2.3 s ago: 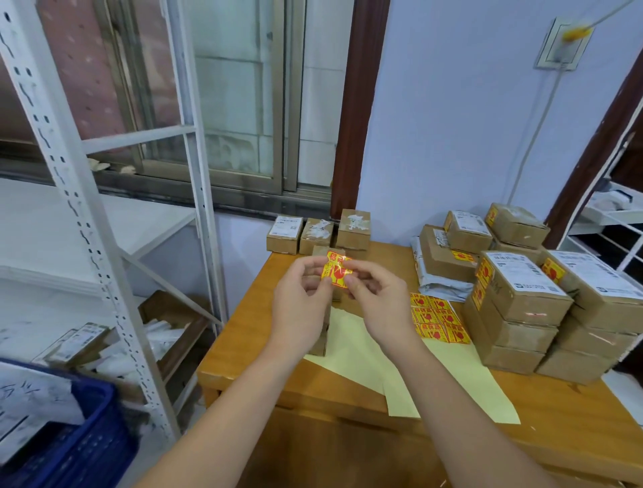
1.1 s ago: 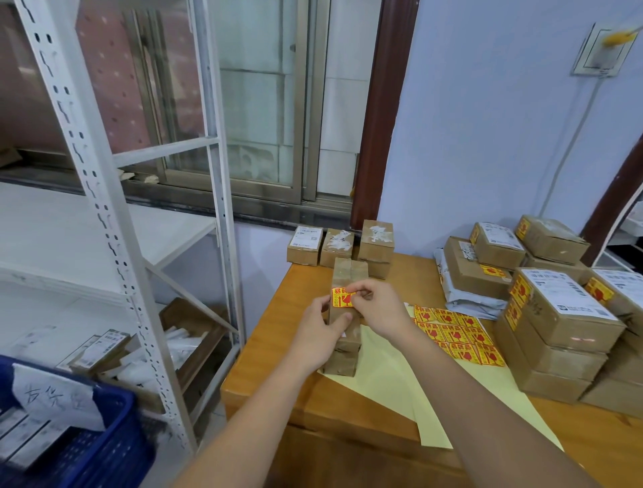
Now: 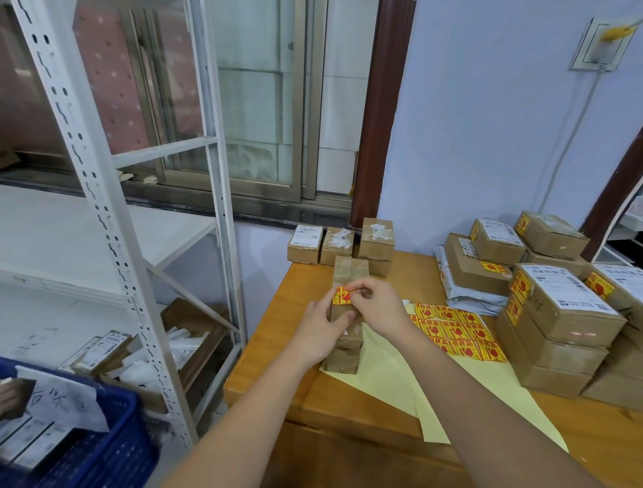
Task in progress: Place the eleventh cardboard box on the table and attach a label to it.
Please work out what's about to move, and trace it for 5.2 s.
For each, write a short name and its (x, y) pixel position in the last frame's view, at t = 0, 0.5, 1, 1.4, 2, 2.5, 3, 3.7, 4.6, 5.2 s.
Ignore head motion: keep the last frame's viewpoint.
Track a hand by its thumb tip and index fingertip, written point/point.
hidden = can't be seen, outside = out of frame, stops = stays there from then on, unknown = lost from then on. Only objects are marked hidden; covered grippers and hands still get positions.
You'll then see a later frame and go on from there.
yellow and red sticker: (343, 296) (346, 295) (343, 298) (343, 303) (344, 306) (342, 306) (342, 308) (343, 309) (350, 308) (349, 310)
left hand: (352, 308)/(339, 280) (353, 309)/(339, 280) (351, 309)/(336, 281) (351, 311)/(335, 283) (339, 289)/(337, 281) (334, 287)/(342, 286) (338, 297)/(335, 282) stops
right hand: (354, 294)/(344, 288) (358, 281)/(362, 270) (340, 284)/(346, 280) (345, 289)/(349, 282) (342, 292)/(348, 285) (344, 292)/(348, 285) (346, 292)/(349, 286) (345, 293)/(348, 288) (358, 310)/(358, 288) (345, 288)/(357, 293)

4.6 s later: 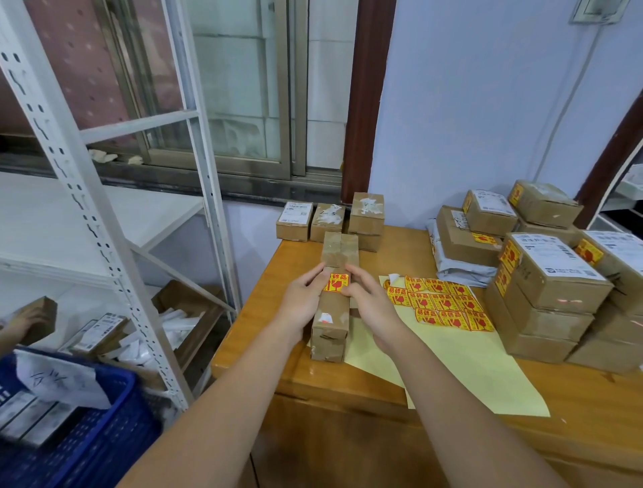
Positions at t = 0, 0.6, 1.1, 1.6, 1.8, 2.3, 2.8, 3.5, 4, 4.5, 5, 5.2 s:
left hand: (328, 269)/(327, 259) (328, 268)/(328, 259) (327, 270)/(328, 260) (327, 270)/(328, 261) (326, 270)/(327, 261) (326, 271)/(328, 260) (327, 270)/(328, 260) (327, 272)/(329, 262) (327, 272)/(329, 262) (340, 265)/(341, 268) (326, 267)/(336, 269) (343, 277)/(334, 265)
right hand: (344, 285)/(345, 262) (331, 263)/(344, 268) (347, 266)/(343, 268) (328, 272)/(343, 267) (334, 273)/(343, 268) (349, 266)/(343, 269) (339, 272)/(342, 269) (337, 279)/(344, 268) (347, 265)/(345, 271) stops

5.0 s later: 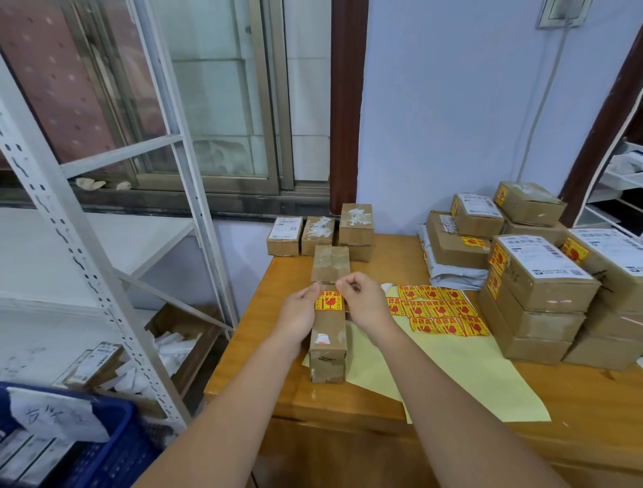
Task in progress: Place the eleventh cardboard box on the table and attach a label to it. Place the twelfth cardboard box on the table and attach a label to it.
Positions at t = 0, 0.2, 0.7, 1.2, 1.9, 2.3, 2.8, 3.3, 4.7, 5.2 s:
small cardboard box with white label scraps: (329, 338) (329, 338) (329, 338) (330, 338) (330, 338) (327, 343) (329, 334) (330, 325) (495, 184) (481, 184)
yellow and red sticker: (330, 301) (330, 299) (330, 300) (330, 301) (328, 299) (321, 303) (333, 297) (345, 292) hidden hidden
left hand: (316, 283)/(326, 283) (333, 292)/(325, 279) (322, 292)/(315, 279) (324, 294)/(315, 278) (322, 292)/(316, 278) (315, 297)/(305, 283) (308, 302)/(300, 290) (324, 296)/(297, 286) (444, 293)/(430, 263) (427, 273)/(421, 247)
right hand: (339, 279)/(336, 285) (338, 280)/(335, 285) (336, 281)/(334, 287) (332, 289)/(335, 285) (333, 301)/(337, 290) (315, 323)/(330, 286) (335, 314)/(339, 287) (351, 305)/(346, 282) (483, 203)/(516, 172) (465, 182)/(496, 164)

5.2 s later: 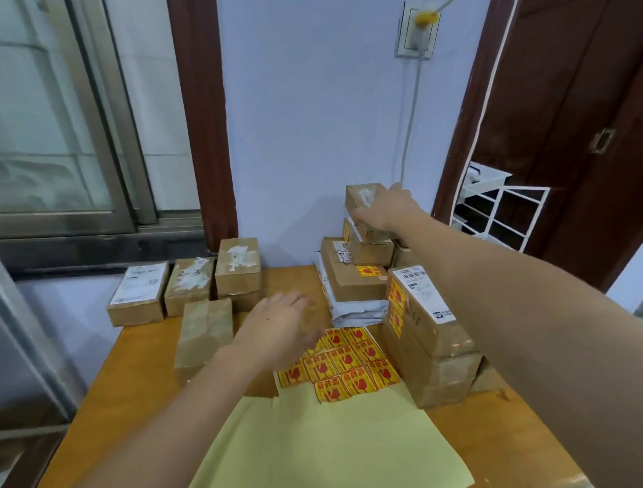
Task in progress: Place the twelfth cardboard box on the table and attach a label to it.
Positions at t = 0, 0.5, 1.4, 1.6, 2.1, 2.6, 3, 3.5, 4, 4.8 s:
small taped cardboard box: (205, 340) (205, 340) (207, 327) (208, 327) (188, 384) (194, 458) stops
left hand: (326, 325)/(317, 290) (311, 328)/(304, 297) (241, 338)/(212, 312) (240, 338)/(215, 310) (183, 362)/(161, 335) (193, 429)/(194, 394) (193, 431)/(191, 393) (181, 412)/(182, 384) (292, 421)/(286, 374) (357, 451)/(326, 393)
right hand: (353, 210)/(379, 189) (347, 207)/(371, 200) (264, 394)/(272, 355) (261, 424)/(271, 378) (241, 449)/(250, 394) outside/(215, 392) outside/(212, 400) (172, 480)/(209, 382) (320, 420)/(321, 374) (337, 399)/(331, 395)

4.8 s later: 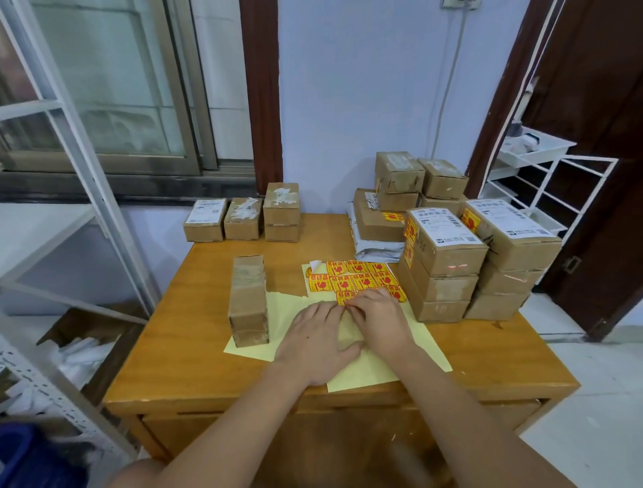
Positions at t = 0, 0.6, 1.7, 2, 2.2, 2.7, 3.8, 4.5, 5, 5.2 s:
yellow and red sticker: (346, 298) (346, 298) (334, 298) (334, 300) (333, 304) (326, 269) (249, 265) stops
left hand: (361, 336)/(343, 299) (360, 339)/(342, 302) (331, 306)/(332, 291) (328, 305)/(330, 292) (322, 304)/(326, 293) (314, 282)/(326, 256) (258, 278)/(232, 248) (256, 277)/(240, 252) (255, 277)/(243, 257) (255, 278)/(243, 258)
right hand: (352, 308)/(348, 305) (351, 303)/(349, 305) (345, 308)/(346, 306) (340, 310)/(343, 307) (347, 302)/(346, 301) (340, 268)/(338, 266) (259, 258)/(253, 250) (259, 259)/(252, 253) (253, 259)/(249, 251) (254, 252)/(255, 247)

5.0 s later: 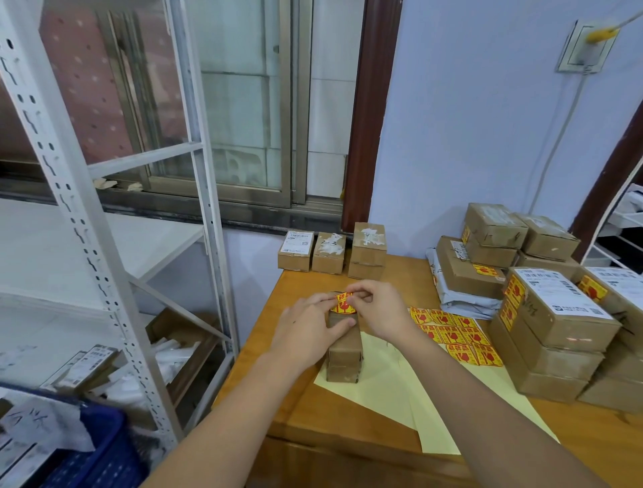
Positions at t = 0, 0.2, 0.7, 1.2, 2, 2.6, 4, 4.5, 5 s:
left hand: (352, 315)/(338, 293) (353, 316)/(338, 293) (352, 317)/(338, 295) (326, 284)/(323, 283) (339, 306)/(330, 285) (336, 303)/(339, 290) (334, 307)/(338, 295) (336, 307)/(340, 294) (349, 312)/(342, 295)
right hand: (349, 296)/(344, 288) (351, 289)/(351, 285) (343, 293)/(347, 290) (345, 293)/(347, 287) (345, 292)/(347, 287) (339, 300)/(350, 286) (342, 313)/(349, 291) (352, 317)/(350, 295) (359, 305)/(350, 293)

